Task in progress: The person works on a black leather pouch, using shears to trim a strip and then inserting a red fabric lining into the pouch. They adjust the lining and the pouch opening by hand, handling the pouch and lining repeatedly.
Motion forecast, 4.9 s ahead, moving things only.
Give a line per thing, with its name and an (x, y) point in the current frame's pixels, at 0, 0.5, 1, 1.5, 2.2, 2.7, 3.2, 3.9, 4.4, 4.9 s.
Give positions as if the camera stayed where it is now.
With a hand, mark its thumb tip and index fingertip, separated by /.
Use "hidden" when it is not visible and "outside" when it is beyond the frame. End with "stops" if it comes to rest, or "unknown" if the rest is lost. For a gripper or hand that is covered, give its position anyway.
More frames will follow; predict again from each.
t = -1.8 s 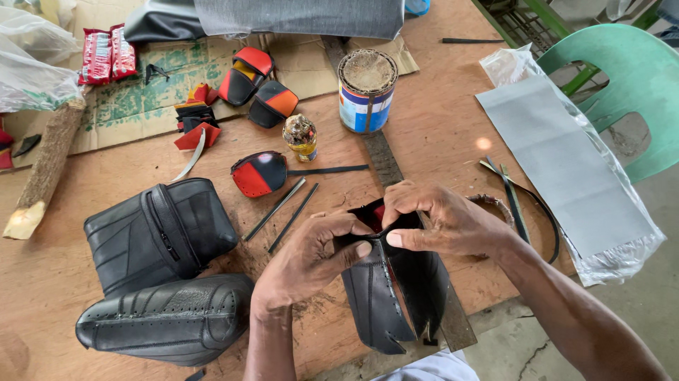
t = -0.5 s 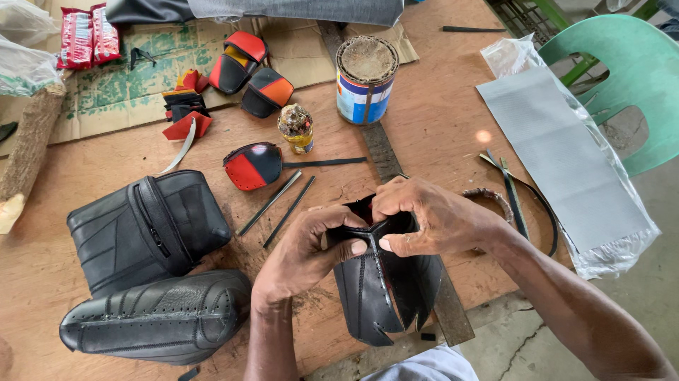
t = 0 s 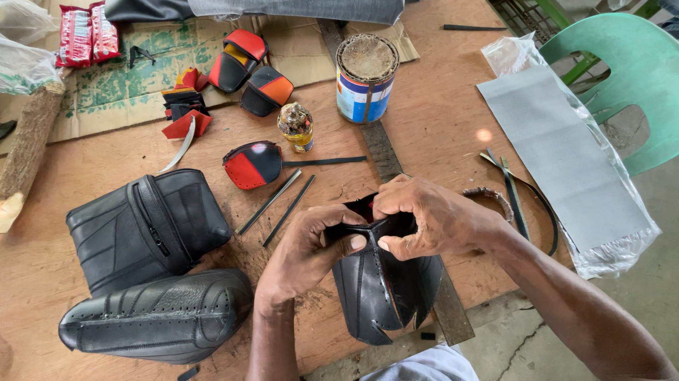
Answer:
black leather pouch with red lining: (386, 273) (387, 276) (398, 276) (386, 203) (378, 232) (364, 267) stops
left hand: (367, 246)/(365, 231) (371, 250)/(370, 235) (371, 250)/(374, 239) (346, 243)/(347, 227) (340, 276)/(315, 298) (359, 253)/(360, 204) (363, 251)/(356, 228) (369, 255)/(362, 233) (374, 246)/(367, 236) (370, 245)/(361, 238)
right hand: (384, 247)/(386, 230) (383, 245)/(392, 241) (385, 243)/(392, 233) (422, 231)/(443, 182) (432, 259)/(429, 246) (406, 257)/(392, 214) (413, 250)/(410, 228) (397, 234)/(399, 224) (384, 244)/(387, 234) (378, 245)/(381, 231)

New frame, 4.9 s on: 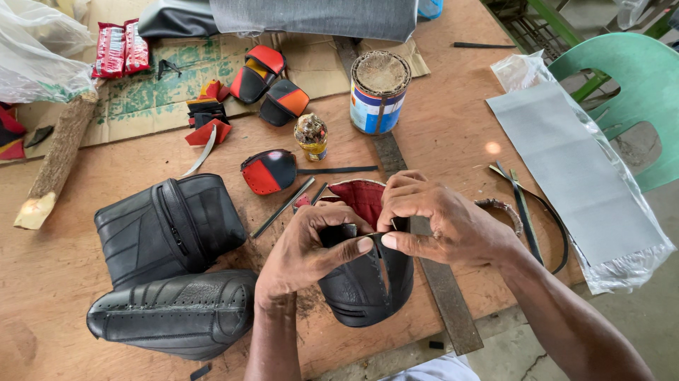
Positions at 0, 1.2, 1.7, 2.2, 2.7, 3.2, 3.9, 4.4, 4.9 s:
black leather pouch with red lining: (367, 267) (366, 268) (363, 269) (362, 269) (367, 266) (378, 218) (372, 223) stops
left hand: (376, 246)/(367, 241) (370, 256)/(367, 243) (363, 249)/(366, 238) (363, 249)/(364, 240) (363, 231)/(365, 221) (352, 263)/(346, 230) (366, 244)/(361, 225) (368, 243)/(361, 225) (376, 251)/(363, 222)
right hand: (383, 247)/(387, 235) (390, 258)/(391, 237) (386, 255)/(384, 234) (384, 253)/(385, 235) (378, 237)/(378, 213) (399, 245)/(416, 191) (396, 248)/(403, 180) (394, 249)/(399, 187) (395, 245)/(398, 189)

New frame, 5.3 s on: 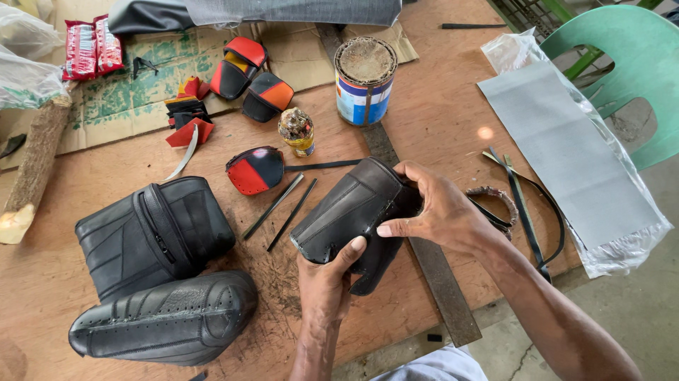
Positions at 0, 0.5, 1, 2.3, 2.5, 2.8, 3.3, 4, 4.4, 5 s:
left hand: (361, 244)/(346, 218) (355, 242)/(343, 219) (353, 241)/(347, 221) (361, 244)/(349, 218) (360, 242)/(347, 218) (363, 244)/(346, 219) (361, 251)/(345, 230) (354, 250)/(342, 228) (355, 251)/(346, 229) (336, 247)/(343, 225)
right hand: (380, 236)/(382, 184) (381, 236)/(374, 188) (381, 241)/(370, 187) (378, 247)/(367, 192) (377, 244)/(369, 188) (376, 242)/(371, 195) (390, 231)/(381, 198) (386, 245)/(379, 203) (381, 256)/(373, 198) (388, 238)/(410, 193)

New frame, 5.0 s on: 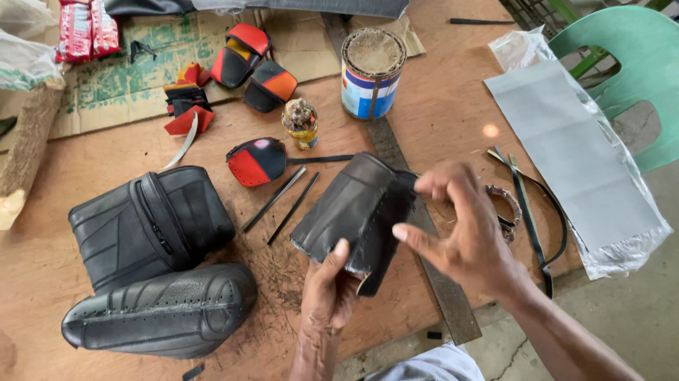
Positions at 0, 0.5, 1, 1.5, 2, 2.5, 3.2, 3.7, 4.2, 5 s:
black leather pouch with red lining: (353, 220) (356, 211) (355, 207) (356, 209) (369, 216) (365, 216) stops
left hand: (338, 244)/(344, 222) (356, 247)/(369, 231) (352, 246)/(372, 228) (355, 245)/(368, 230) (358, 247)/(367, 230) (354, 243)/(366, 230) (351, 244)/(366, 232) (356, 245)/(368, 231) (354, 244)/(366, 231) (344, 244)/(357, 230)
right hand: (393, 235)/(416, 191) (382, 245)/(401, 239) (383, 229)/(401, 226) (384, 229)/(398, 231) (389, 261)/(404, 236) (387, 249)/(399, 233) (383, 248)/(398, 225) (387, 247)/(400, 225) (390, 250)/(404, 229) (382, 256)/(399, 217)

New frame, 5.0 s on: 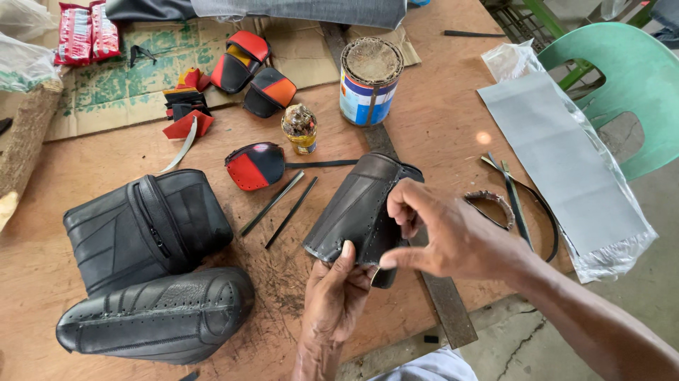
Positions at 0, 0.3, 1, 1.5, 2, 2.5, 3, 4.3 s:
black leather pouch with red lining: (361, 217) (359, 219) (380, 220) (389, 211) (368, 220) (397, 226) (401, 301) (379, 237)
thin black strip: (291, 213) (291, 213) (291, 213) (291, 213) (291, 213) (291, 213) (291, 213) (392, 121)
left hand: (344, 244)/(356, 230) (345, 248)/(356, 232) (385, 268)/(377, 249) (346, 227)/(343, 217) (417, 280)/(428, 240) (402, 284)/(404, 249) (394, 371)/(393, 363) (374, 302)/(347, 289)
right hand: (381, 255)/(398, 217) (387, 234)/(403, 213) (436, 207)/(418, 181) (445, 221)/(429, 189) (446, 209)/(424, 183) (414, 185)/(405, 176) (354, 211)/(340, 205) (411, 134)/(401, 135)

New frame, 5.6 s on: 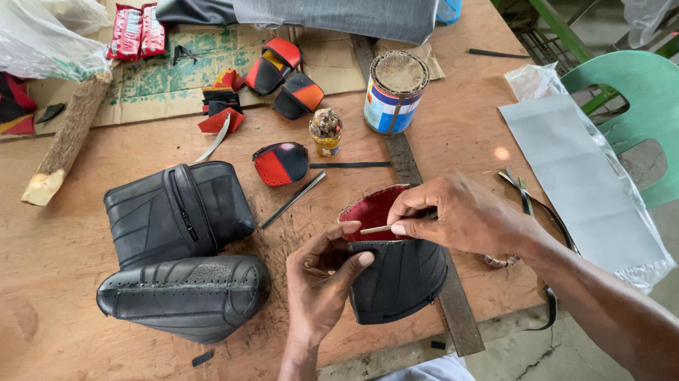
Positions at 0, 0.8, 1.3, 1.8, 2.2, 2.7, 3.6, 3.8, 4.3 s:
thin black strip: (380, 229) (377, 238) (366, 229) (365, 225) (360, 229) (361, 226) (376, 230) stops
left hand: (372, 258)/(358, 225) (372, 255)/(364, 239) (367, 245)/(359, 231) (365, 241)/(358, 230) (358, 252)/(352, 229) (357, 240)/(354, 228) (372, 247)/(364, 228) (371, 247)/(363, 234) (368, 248)/(361, 235)
right hand: (400, 234)/(388, 222) (402, 243)/(387, 228) (392, 233)/(377, 228) (390, 232)/(374, 228) (389, 235)/(367, 227) (387, 232)/(370, 229) (407, 231)/(386, 227) (404, 232)/(384, 231) (402, 235)/(385, 235)

